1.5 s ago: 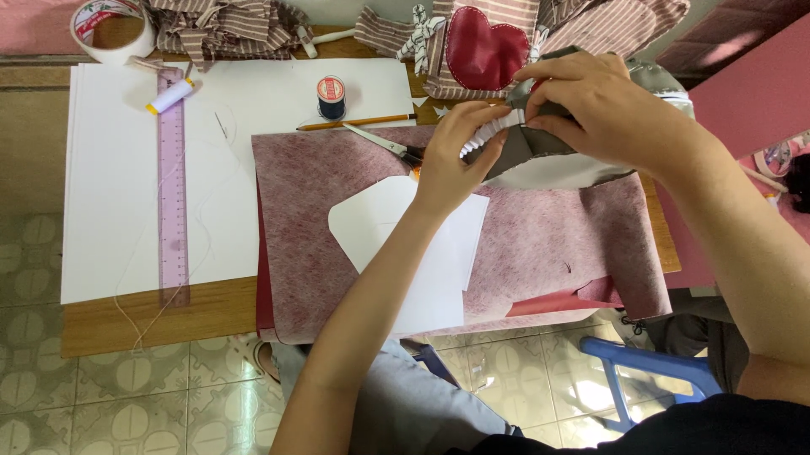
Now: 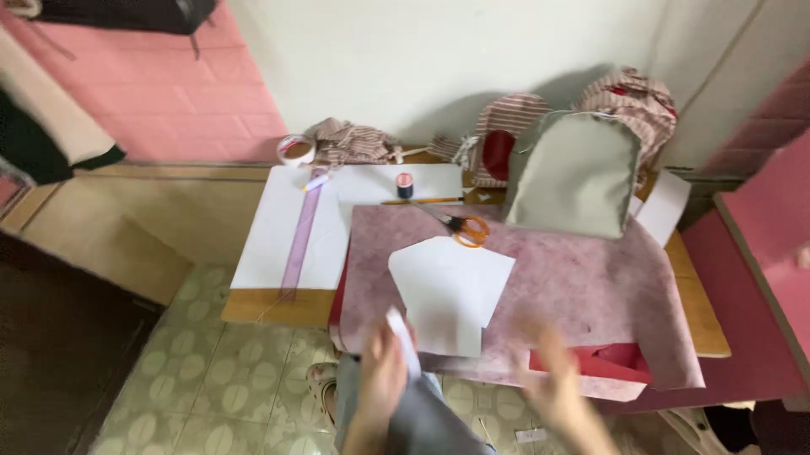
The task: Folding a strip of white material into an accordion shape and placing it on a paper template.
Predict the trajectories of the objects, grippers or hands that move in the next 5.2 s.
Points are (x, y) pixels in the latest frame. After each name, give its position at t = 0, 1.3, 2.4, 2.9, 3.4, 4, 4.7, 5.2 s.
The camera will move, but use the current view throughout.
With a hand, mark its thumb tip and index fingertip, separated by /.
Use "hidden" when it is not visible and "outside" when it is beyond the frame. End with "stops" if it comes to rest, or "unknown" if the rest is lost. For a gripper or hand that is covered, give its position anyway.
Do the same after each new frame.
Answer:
white accordion-folded paper strip: (402, 341) (449, 214) (432, 227) (432, 228) (430, 227) (430, 227) (429, 228) (439, 227)
left hand: (390, 335)/(391, 323) (440, 212)/(428, 205) (423, 231)/(421, 219) (429, 232)/(423, 222) (412, 227)/(426, 218) (426, 233)/(425, 219) (424, 232)/(427, 225) (442, 241)/(432, 224)
right hand: (500, 353)/(524, 325) (463, 212)/(463, 203) (439, 229)/(435, 217) (430, 245)/(427, 219) (434, 234)/(429, 216) (432, 235)/(433, 212) (431, 236)/(431, 226) (444, 229)/(437, 231)

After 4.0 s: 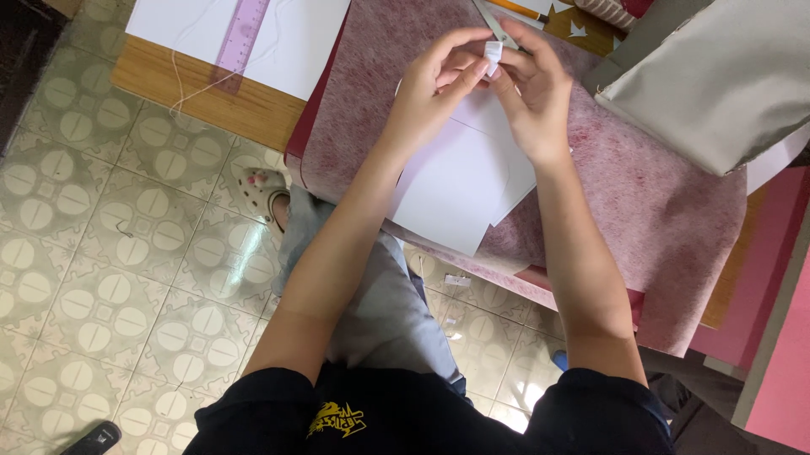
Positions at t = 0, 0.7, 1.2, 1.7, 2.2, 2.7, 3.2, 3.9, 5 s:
white accordion-folded paper strip: (492, 54) (490, 55) (505, 60) (502, 80) (498, 80) (498, 89) (508, 81) (497, 75) (499, 101)
left hand: (486, 64)/(492, 35) (482, 62)/(490, 49) (502, 88)/(500, 49) (507, 89)/(510, 65) (496, 86)/(506, 66) (502, 94)/(511, 75) (506, 96)/(509, 64) (480, 85)/(496, 62) (507, 109)/(507, 93)
right hand: (487, 70)/(507, 24) (483, 70)/(492, 51) (510, 67)/(498, 66) (508, 83)/(491, 79) (507, 81)/(499, 92) (505, 87)/(489, 97) (505, 81)/(510, 90) (492, 78)/(501, 82) (505, 104)/(480, 93)

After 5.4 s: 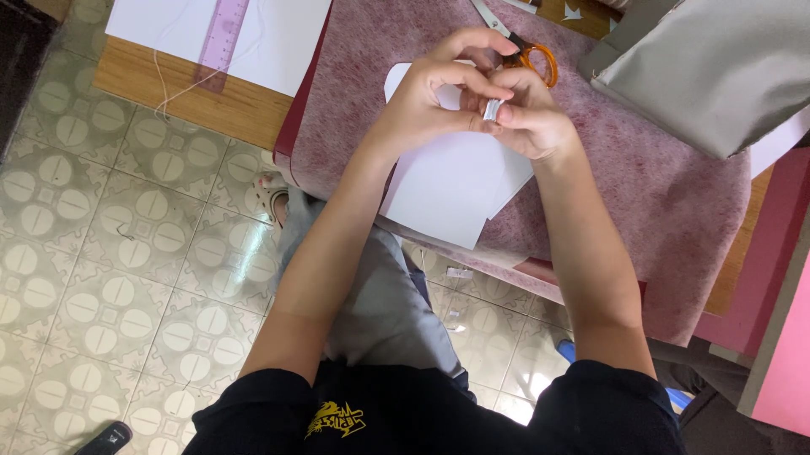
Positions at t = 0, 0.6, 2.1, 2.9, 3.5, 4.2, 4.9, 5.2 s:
white accordion-folded paper strip: (492, 110) (497, 115) (477, 67) (475, 71) (477, 67) (471, 80) (483, 67) (484, 63)
left hand: (503, 120)/(505, 102) (509, 124)/(503, 113) (476, 53)/(486, 78) (471, 51)/(479, 99) (463, 44)/(476, 83) (464, 61)/(487, 87) (458, 38)/(485, 63) (473, 56)/(478, 67)
right hand: (499, 114)/(493, 116) (507, 121)/(497, 114) (466, 68)/(472, 61) (467, 75)/(469, 60) (480, 76)/(476, 55) (468, 84)/(472, 63) (489, 72)/(483, 54) (493, 65)/(488, 51)

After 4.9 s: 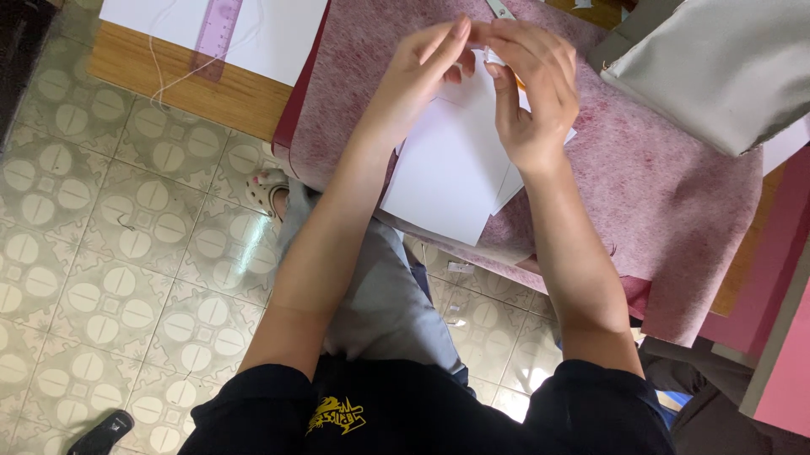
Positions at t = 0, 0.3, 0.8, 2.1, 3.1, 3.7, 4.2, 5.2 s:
left hand: (465, 25)/(493, 52) (481, 44)/(485, 56) (483, 53)/(485, 60) (481, 45)/(504, 50) (478, 32)/(495, 68) (489, 45)/(493, 61) (483, 47)/(487, 83) (487, 46)/(499, 82)
right hand: (497, 61)/(491, 43) (501, 54)/(496, 39) (470, 61)/(485, 40) (474, 65)/(481, 46) (487, 65)/(486, 49) (483, 61)/(490, 45) (490, 67)/(495, 44) (504, 68)/(501, 48)

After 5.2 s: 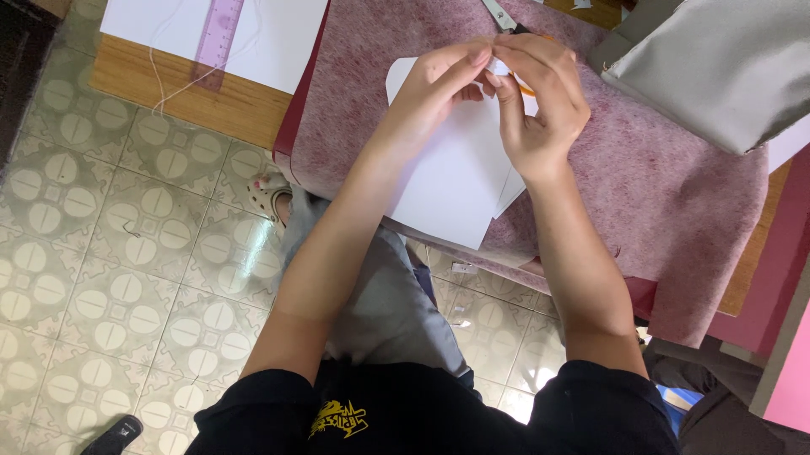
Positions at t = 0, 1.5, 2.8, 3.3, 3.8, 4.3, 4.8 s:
white accordion-folded paper strip: (499, 66) (495, 24) (516, 20) (512, 24) (498, 37) (492, 38) (487, 49)
left hand: (483, 51)/(497, 85) (486, 55)/(495, 20) (473, 43)/(470, 1) (480, 49)/(480, 12) (489, 50)/(497, 21) (482, 45)/(485, 16) (481, 44)/(487, 15)
right hand: (501, 72)/(498, 52) (507, 59)/(522, 11) (565, 14)/outside (531, 27)/(555, 13) (503, 47)/(511, 36) (482, 50)/(493, 28) (481, 53)/(480, 40)

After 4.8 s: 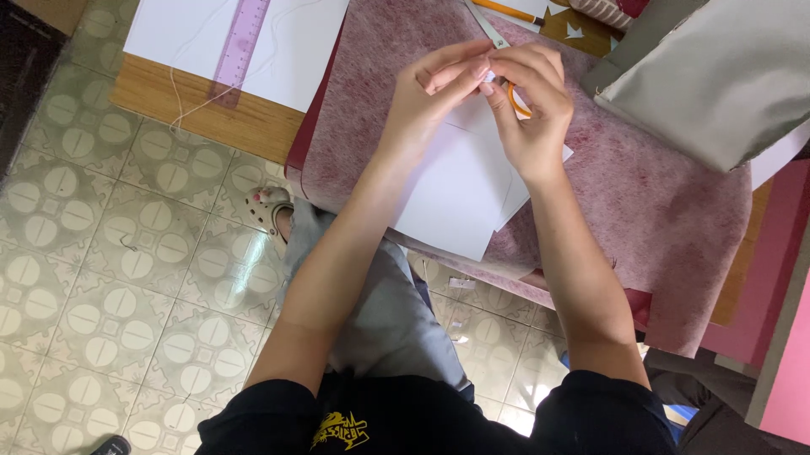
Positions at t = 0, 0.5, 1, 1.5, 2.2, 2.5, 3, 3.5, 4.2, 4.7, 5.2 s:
white accordion-folded paper strip: (489, 75) (486, 80) (494, 76) (488, 82) (482, 88) (499, 82) (504, 87) (495, 66) (496, 67) (500, 72) (517, 65)
left hand: (483, 70)/(487, 44) (482, 71)/(488, 51) (473, 57)/(486, 54) (490, 71)/(483, 81) (485, 67)/(471, 102) (482, 66)/(479, 90) (510, 97)/(517, 68) (497, 83)/(495, 59) (491, 81)/(490, 53) (486, 74)/(485, 53) (484, 76)/(487, 59)
right hand: (484, 78)/(483, 67) (471, 87)/(484, 62) (489, 80)/(496, 72) (481, 79)/(489, 74) (471, 92)/(495, 112) (490, 81)/(500, 112) (511, 79)/(511, 111) (554, 51)/(488, 93) (505, 69)/(516, 36) (516, 61)/(529, 33) (554, 45)/(560, 38)

